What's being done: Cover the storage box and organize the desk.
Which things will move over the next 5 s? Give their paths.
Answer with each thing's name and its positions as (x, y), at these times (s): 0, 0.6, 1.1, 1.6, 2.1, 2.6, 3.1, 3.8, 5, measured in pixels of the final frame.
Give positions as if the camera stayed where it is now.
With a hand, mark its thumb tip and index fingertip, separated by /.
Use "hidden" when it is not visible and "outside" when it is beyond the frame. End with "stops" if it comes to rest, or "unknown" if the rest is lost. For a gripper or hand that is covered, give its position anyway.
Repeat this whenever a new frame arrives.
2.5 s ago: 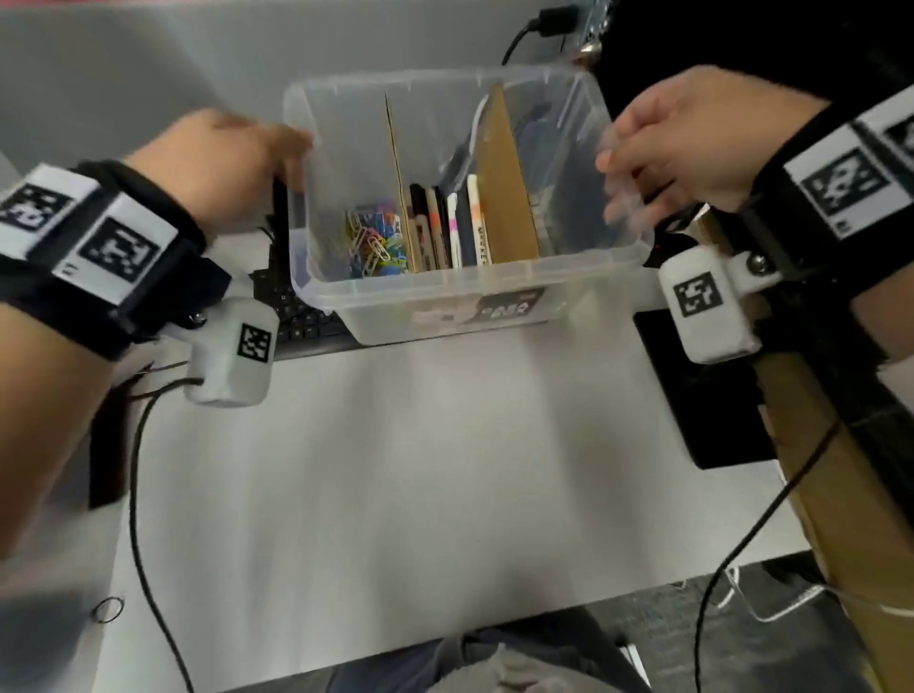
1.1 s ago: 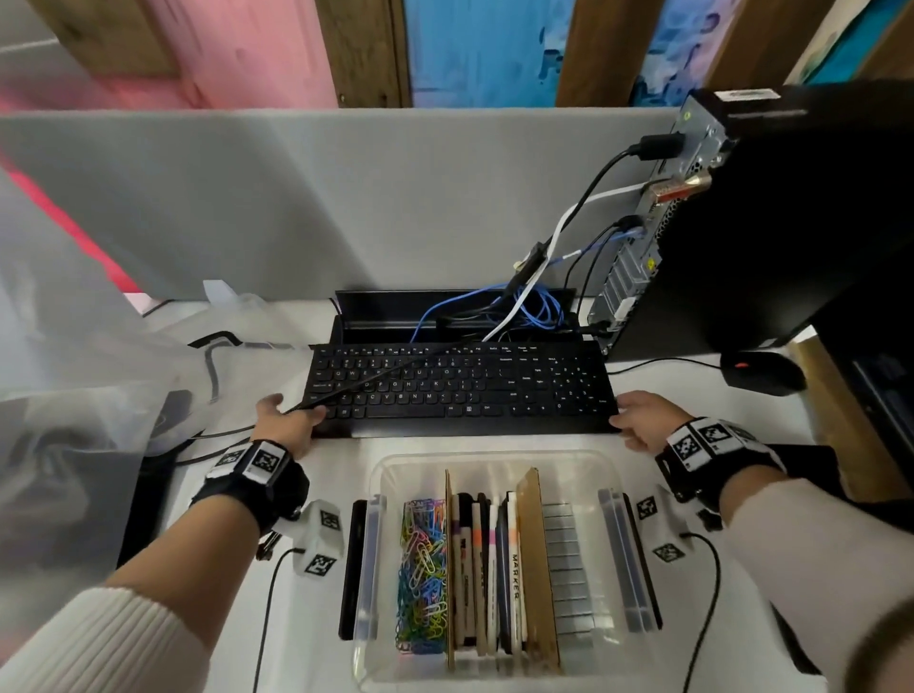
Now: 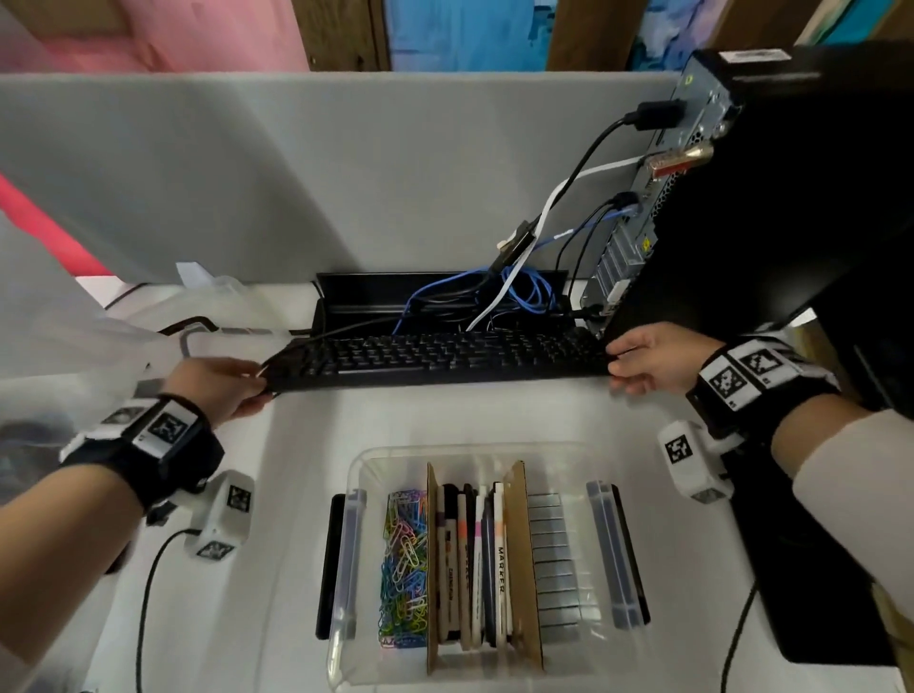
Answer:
clear plastic storage box: (481, 564) (481, 564) (481, 564) (482, 561) (476, 524) (466, 510) (463, 510) (459, 508) (462, 527)
black keyboard: (436, 359) (445, 387) stops
clear lid with black handle: (197, 336) (197, 336) (197, 336) (197, 336) (197, 336) (197, 336) (192, 339) (287, 305) (488, 463)
left hand: (256, 382)/(261, 368) (289, 444)/(288, 418) (257, 412)/(248, 425) (184, 419)/(156, 397) (185, 416)/(164, 403) (228, 409)/(203, 413) (185, 389)/(192, 390) (230, 344)/(239, 342) (315, 498)/(329, 479)
right hand: (612, 371)/(606, 352) (604, 428)/(603, 421) (613, 415)/(614, 420) (560, 455)/(555, 464) (557, 432)/(555, 437) (545, 418)/(545, 422) (539, 416)/(539, 419) (537, 412)/(540, 415) (612, 456)/(591, 427)

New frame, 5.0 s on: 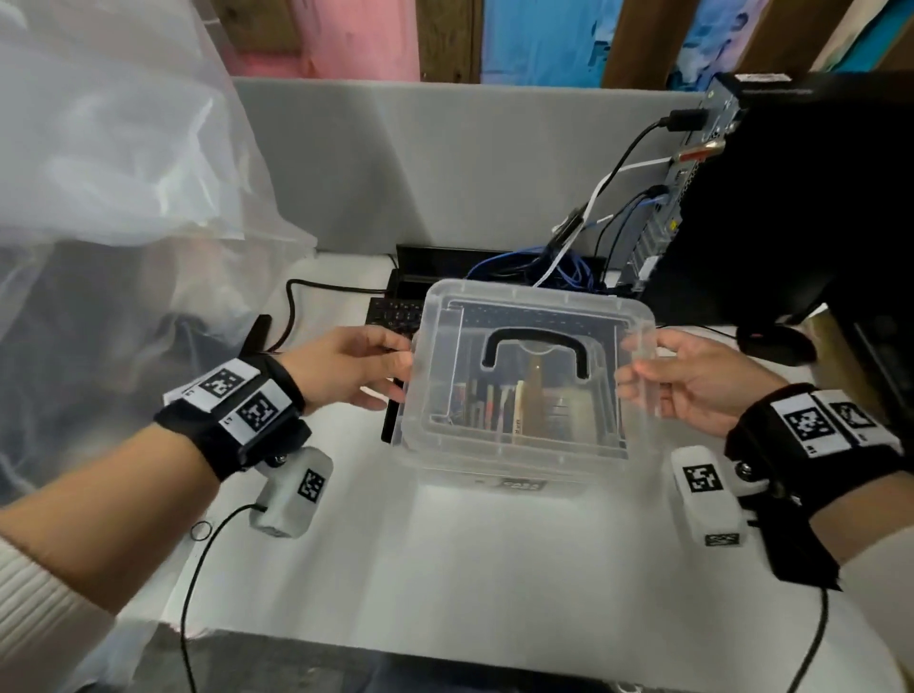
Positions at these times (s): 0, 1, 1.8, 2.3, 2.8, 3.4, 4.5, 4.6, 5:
clear lid with black handle: (531, 374) (503, 393) stops
left hand: (410, 360)/(416, 357) (423, 380)/(410, 366) (424, 367)/(404, 333) (421, 368)/(406, 376) (411, 363)/(410, 371) (415, 370)/(420, 360) (418, 369)/(421, 358) (419, 366)/(418, 355) (409, 399)/(425, 356)
right hand: (631, 361)/(617, 342) (583, 383)/(595, 354) (578, 384)/(602, 335) (576, 386)/(604, 382) (578, 383)/(609, 387) (576, 377)/(617, 381) (560, 407)/(601, 374) (559, 407)/(599, 374) (604, 389)/(600, 383)

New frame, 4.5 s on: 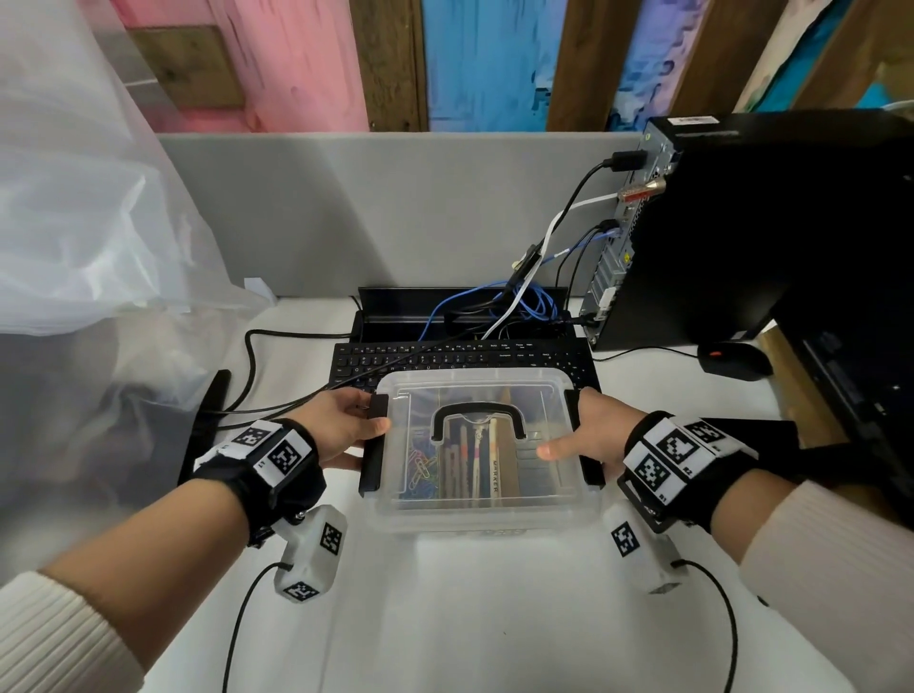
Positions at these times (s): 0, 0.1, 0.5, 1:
left hand: (386, 424)/(388, 411) (387, 421)/(385, 408) (378, 457)/(392, 409) (383, 461)/(393, 415)
right hand: (533, 452)/(572, 410) (532, 452)/(570, 411) (575, 428)/(571, 422) (575, 433)/(574, 427)

